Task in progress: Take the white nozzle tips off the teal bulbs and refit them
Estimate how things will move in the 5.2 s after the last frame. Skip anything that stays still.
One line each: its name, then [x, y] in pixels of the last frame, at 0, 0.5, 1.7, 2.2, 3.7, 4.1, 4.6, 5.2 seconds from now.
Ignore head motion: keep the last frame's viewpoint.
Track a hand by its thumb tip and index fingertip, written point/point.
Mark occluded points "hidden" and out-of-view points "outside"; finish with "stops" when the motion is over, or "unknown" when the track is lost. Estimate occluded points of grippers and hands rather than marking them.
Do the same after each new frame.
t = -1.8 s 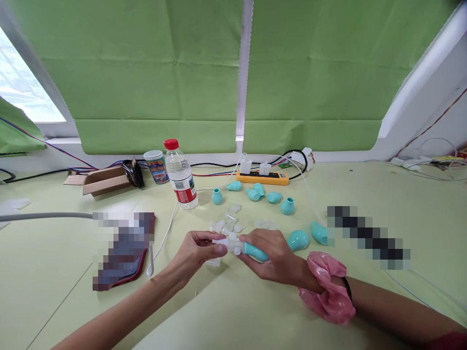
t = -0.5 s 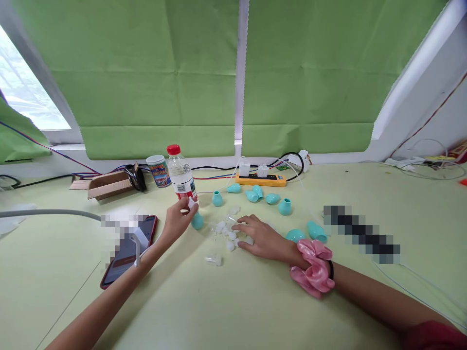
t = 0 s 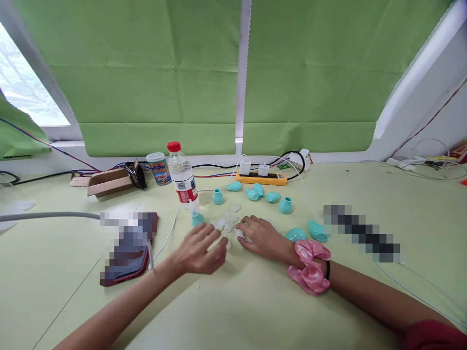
clear plastic tube: hidden hidden [214, 243] hidden [229, 242] stops
pile of white nozzle parts: [228, 226] [230, 230] [246, 237] [267, 225] stops
left hand: [220, 245]/[225, 240] [226, 241]/[226, 238] [224, 238]/[228, 240] [224, 235]/[225, 233] [229, 241]/[231, 239] [229, 245]/[235, 238] [229, 250]/[235, 237] [230, 249]/[236, 237]
right hand: [239, 237]/[237, 231] [242, 237]/[236, 225] [239, 230]/[234, 226] [231, 260]/[223, 256] [236, 249]/[235, 247] stops

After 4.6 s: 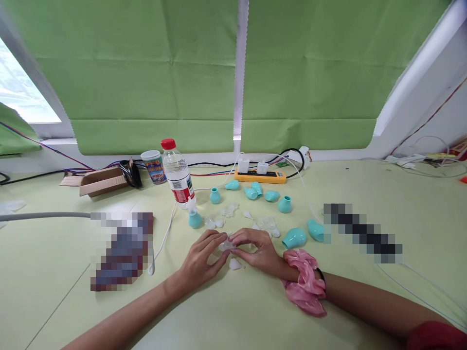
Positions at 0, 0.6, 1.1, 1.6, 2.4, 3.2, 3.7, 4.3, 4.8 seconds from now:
teal bulb: [215, 196] [215, 196] [215, 196] [215, 196] [215, 196] [215, 196] [215, 196] [219, 194] [226, 230]
clear plastic tube: [226, 245] [226, 245] [226, 243] [226, 244] [225, 242] [223, 249] [221, 233] [211, 221] [227, 214]
left hand: [227, 252]/[233, 238] [227, 251]/[233, 238] [229, 248]/[232, 237] [228, 248]/[232, 238] [224, 245]/[225, 233] [233, 251]/[236, 253] [222, 232]/[227, 238] [214, 222]/[212, 215] [235, 219]/[236, 212]
right hand: [233, 250]/[233, 248] [233, 250]/[232, 248] [233, 251]/[232, 245] [233, 250]/[233, 244] [235, 254]/[232, 253] [236, 251]/[232, 252] [222, 209]/[219, 183] [220, 196]/[224, 191] [235, 233]/[231, 209]

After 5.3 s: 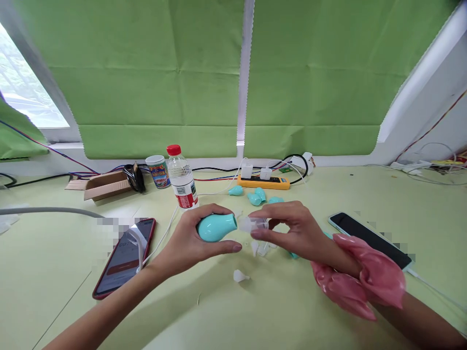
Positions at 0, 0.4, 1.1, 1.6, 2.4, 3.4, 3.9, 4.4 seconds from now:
teal bulb: [216, 227] [218, 244] [221, 251] [227, 248] [208, 236] [213, 249] [212, 255] [216, 248]
clear plastic tube: [253, 225] [251, 243] [254, 247] [250, 238] [231, 234] [236, 244] [237, 248] [236, 239]
white nozzle tip: [239, 276] [239, 276] [239, 276] [239, 276] [250, 247] [251, 244] [252, 246] [247, 237]
left hand: [240, 246]/[233, 219] [242, 260]/[238, 249] [241, 261]/[237, 251] [241, 252]/[241, 241] [229, 242]/[228, 236] [237, 252]/[240, 244] [236, 256]/[240, 240] [234, 245]/[236, 230]
right hand: [251, 234]/[247, 226] [256, 252]/[246, 237] [251, 260]/[245, 247] [244, 246]/[242, 249] [255, 254]/[255, 254] [259, 250]/[258, 255] [256, 253]/[254, 256] [251, 241]/[252, 252]

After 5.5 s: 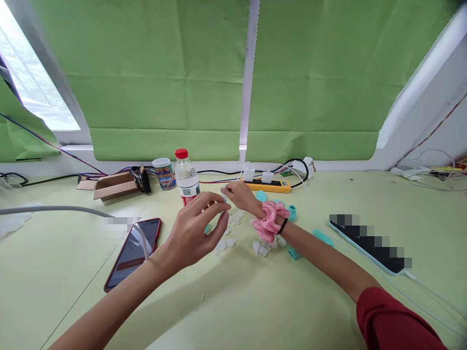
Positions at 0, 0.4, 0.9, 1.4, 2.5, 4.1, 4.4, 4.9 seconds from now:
teal bulb: [293, 253] [297, 242] [299, 233] [289, 235] [264, 210] stops
pile of white nozzle parts: [264, 246] [264, 246] [257, 240] [250, 231] [246, 235] [243, 228] [238, 235] [243, 238]
left hand: [225, 215]/[234, 210] [224, 247]/[228, 240] [231, 250]/[243, 233] [238, 241]/[247, 233] [246, 245]/[244, 222] [241, 251]/[246, 232] [243, 249]/[243, 228] [242, 247]/[246, 230]
right hand: [224, 186]/[229, 197] [234, 207]/[234, 197] [260, 242]/[256, 223] [249, 239]/[245, 221] [246, 241]/[238, 226] [224, 199]/[222, 195] [245, 230]/[238, 223] [245, 246]/[241, 236]

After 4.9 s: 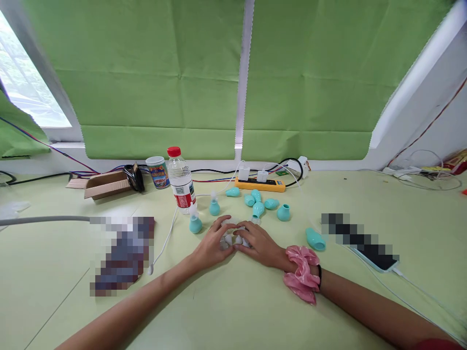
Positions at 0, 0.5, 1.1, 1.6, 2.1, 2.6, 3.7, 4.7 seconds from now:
left hand: [234, 246]/[238, 228] [225, 246]/[229, 231] [225, 243]/[230, 229] [222, 240]/[228, 235] [225, 227]/[227, 219] [226, 242]/[233, 242] [234, 254]/[236, 247] [233, 250]/[232, 262]
right hand: [237, 245]/[233, 235] [238, 241]/[234, 236] [245, 230]/[237, 231] [240, 239]/[233, 242] [242, 240]/[236, 240] [242, 236]/[240, 232] [235, 253]/[231, 251] [235, 259]/[228, 251]

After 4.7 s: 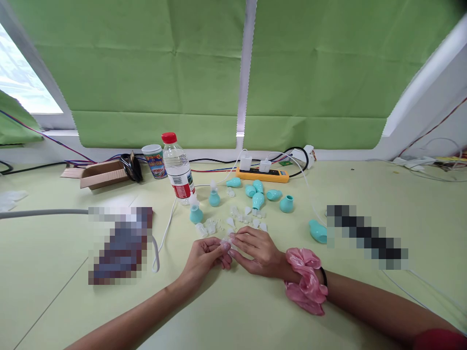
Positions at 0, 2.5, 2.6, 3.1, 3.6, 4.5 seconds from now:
teal bulb: [233, 182] hidden [238, 186] [241, 237] [241, 241] [264, 238]
clear plastic tube: [226, 245] [222, 240] [222, 238] [222, 245] [223, 246] [254, 232]
left hand: [232, 243]/[231, 255] [224, 247]/[223, 240] [221, 242]/[224, 242] [227, 246]/[228, 248] [226, 253]/[232, 241] [225, 231]/[231, 225]

